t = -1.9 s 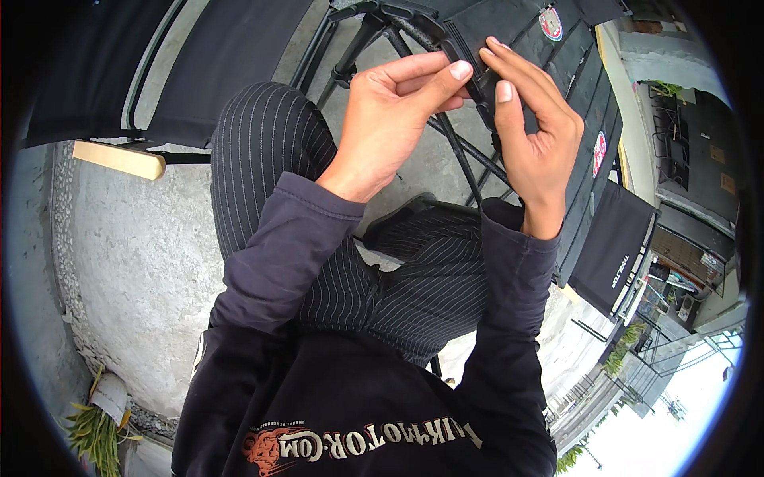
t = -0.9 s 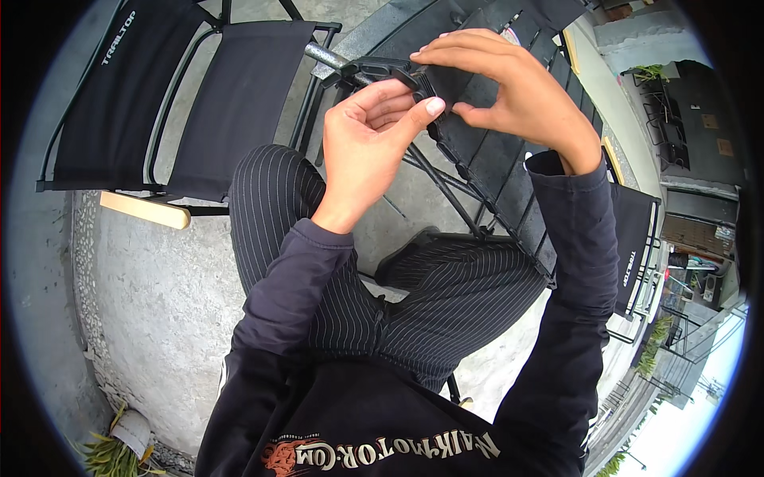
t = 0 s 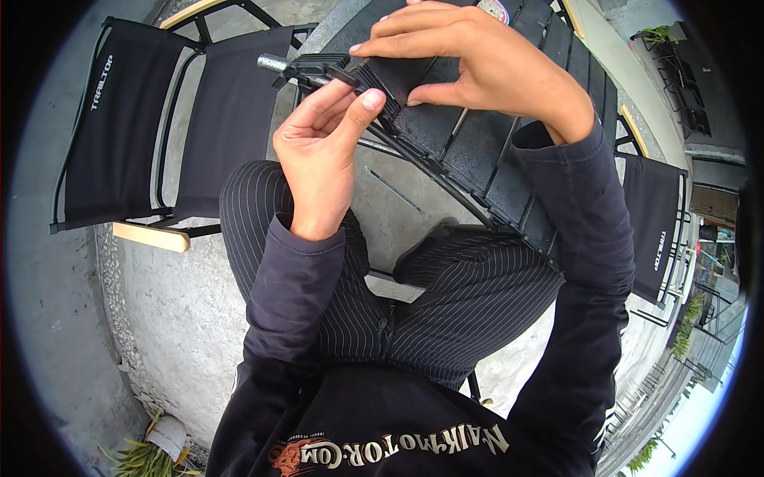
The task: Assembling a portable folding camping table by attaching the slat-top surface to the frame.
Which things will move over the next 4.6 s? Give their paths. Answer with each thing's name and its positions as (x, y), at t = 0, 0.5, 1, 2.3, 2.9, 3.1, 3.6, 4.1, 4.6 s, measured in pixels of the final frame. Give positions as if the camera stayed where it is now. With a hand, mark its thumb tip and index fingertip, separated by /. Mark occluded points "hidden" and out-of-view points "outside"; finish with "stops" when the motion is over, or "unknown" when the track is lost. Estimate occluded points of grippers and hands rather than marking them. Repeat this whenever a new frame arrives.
black plastic slat connector strip: (353, 79) (347, 74) (338, 88) (350, 100) (345, 108) (347, 108) (346, 107) (343, 105) (330, 95)
black slatted tabletop: (507, 125) (507, 125) (507, 125) (487, 72) stops
left hand: (371, 93)/(358, 75) (366, 90)/(352, 75) (351, 96)/(373, 99) (367, 114)/(388, 122) (380, 129)/(374, 106) (381, 130)/(375, 106) (366, 122)/(369, 111) (351, 106)/(364, 106) (331, 104)/(343, 99)
right hand: (425, 96)/(367, 39) (419, 90)/(363, 29) (406, 99)/(349, 46) (343, 34)/(374, 57) (325, 46)/(375, 63) (322, 46)/(371, 64) (326, 44)/(372, 60) (322, 53)/(358, 67) (323, 39)/(358, 58)

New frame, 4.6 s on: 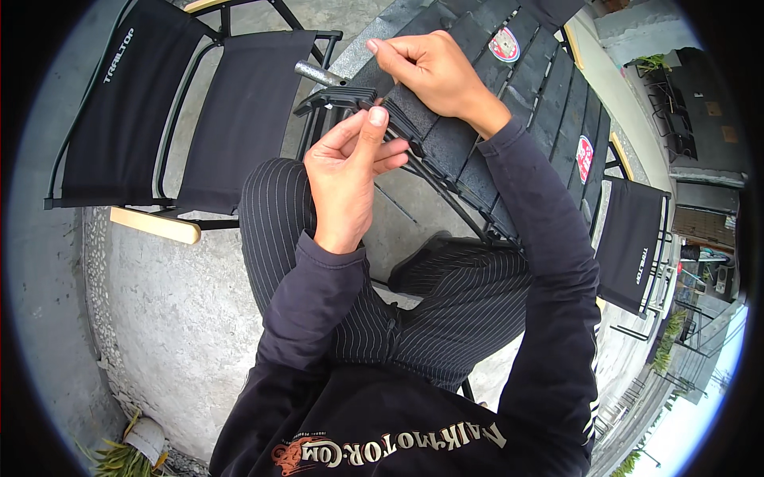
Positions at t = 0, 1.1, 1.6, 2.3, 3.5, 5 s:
black plastic slat connector strip: (372, 104) (378, 94) (385, 94) (390, 102) (392, 101) (361, 100)
left hand: (376, 112)/(380, 109) (393, 100)/(401, 108) (397, 100)/(406, 107) (411, 117)/(407, 104) (401, 117)/(400, 104) (340, 102)/(354, 106)
right hand: (371, 50)/(395, 73) (377, 49)/(393, 77) (379, 50)/(412, 73) (373, 54)/(409, 78) (365, 48)/(411, 81) (361, 62)/(366, 57)

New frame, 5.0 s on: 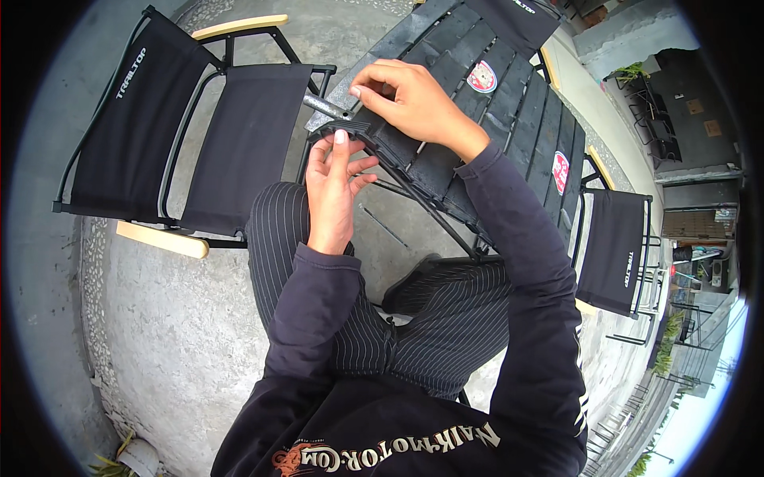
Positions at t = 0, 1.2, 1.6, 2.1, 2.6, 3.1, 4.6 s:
black plastic slat connector strip: (355, 131) (336, 112) (337, 104) (334, 100) (336, 103) (338, 100) (349, 105)
left hand: (337, 134)/(348, 137) (348, 128)/(335, 113) (352, 124)/(340, 108) (348, 119)/(335, 105) (346, 116)/(340, 111) (351, 109)/(341, 105) (394, 154)/(350, 111)
right hand: (355, 98)/(359, 93) (340, 59)/(377, 74) (344, 59)/(358, 72) (345, 57)/(354, 66) (346, 63)/(356, 66) (345, 71)/(353, 63) (328, 80)/(358, 90)

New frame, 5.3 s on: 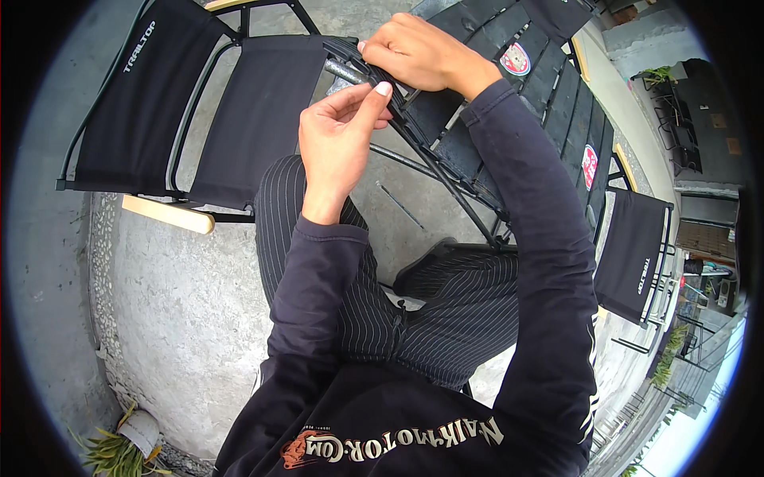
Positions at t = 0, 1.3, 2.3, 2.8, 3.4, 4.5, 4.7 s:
left hand: (388, 88)/(381, 90) (361, 65)/(370, 68) (371, 74)/(382, 82) (358, 80)/(371, 80) (365, 85)/(375, 86) (380, 77)/(383, 74) (383, 75)/(387, 72)
right hand: (363, 52)/(386, 60) (417, 82)/(379, 43) (425, 76)/(386, 53) (437, 82)/(395, 58) (438, 86)/(396, 62) (355, 42)/(402, 52) (357, 27)/(395, 48)

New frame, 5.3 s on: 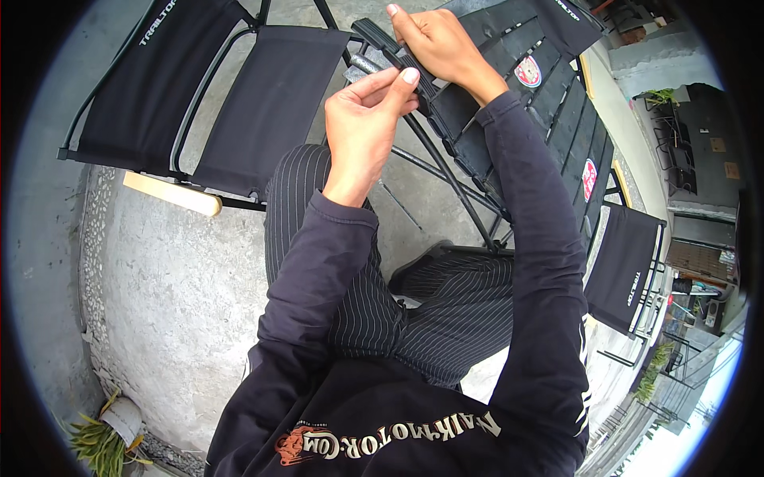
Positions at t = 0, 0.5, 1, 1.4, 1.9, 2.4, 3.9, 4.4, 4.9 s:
black plastic slat connector strip: (398, 61) (402, 60) (401, 59) (398, 55) (370, 66) (379, 78) (391, 75) (387, 76) (395, 69)
left hand: (419, 83)/(406, 78) (412, 83)/(399, 71) (411, 78)/(395, 68) (413, 70)/(405, 76) (379, 73)/(378, 78) (380, 81)/(392, 85) (394, 79)/(402, 95) (390, 79)/(402, 91) (393, 72)/(406, 88)
right hand: (386, 13)/(396, 20) (409, 19)/outside (390, 18)/(421, 46) (390, 18)/(399, 24) (359, 32)/(386, 58) (355, 54)/(401, 71) (450, 91)/(419, 66) (442, 89)/(426, 69) (446, 89)/(426, 62)

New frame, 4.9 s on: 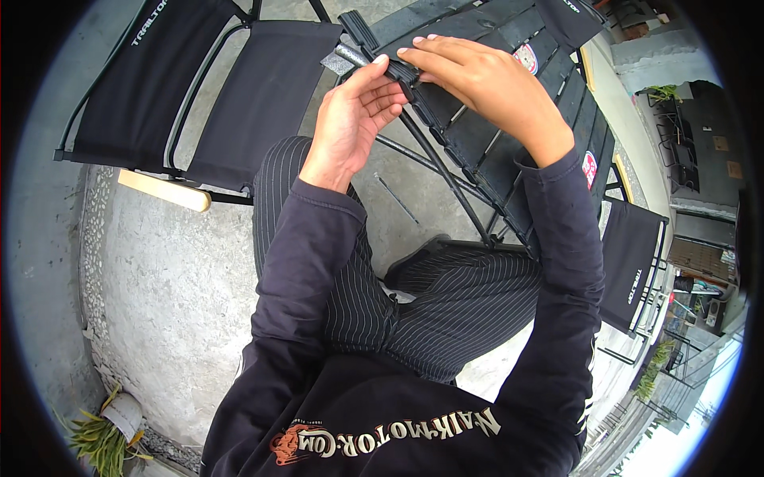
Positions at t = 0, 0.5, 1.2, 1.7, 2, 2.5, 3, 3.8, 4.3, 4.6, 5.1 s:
black plastic slat connector strip: (382, 57) (432, 33) (405, 55) (407, 75) (405, 80) (406, 81) (406, 84) (399, 84) (404, 86) stops
black slatted tabletop: (518, 114) (542, 118) (530, 122) (516, 131) (516, 133) (517, 135) (516, 134) (514, 121) stops
left hand: (379, 60)/(394, 76) (427, 32)/(437, 56) (384, 52)/(421, 33) (381, 64)/(423, 45) (384, 81)/(428, 54) (387, 78)/(432, 55) (377, 72)/(429, 53) (386, 92)/(409, 62) (385, 88)/(412, 67) (387, 86)/(410, 71) (383, 83)/(403, 72)
right hand: (436, 77)/(414, 49) (452, 91)/(471, 32) (431, 101)/(448, 50) (424, 103)/(439, 91) (421, 106)/(433, 92) (418, 105)/(429, 91) (429, 104)/(438, 84) (436, 81)/(420, 62) (437, 83)/(426, 65) (440, 89)/(429, 68) (452, 91)/(429, 66)

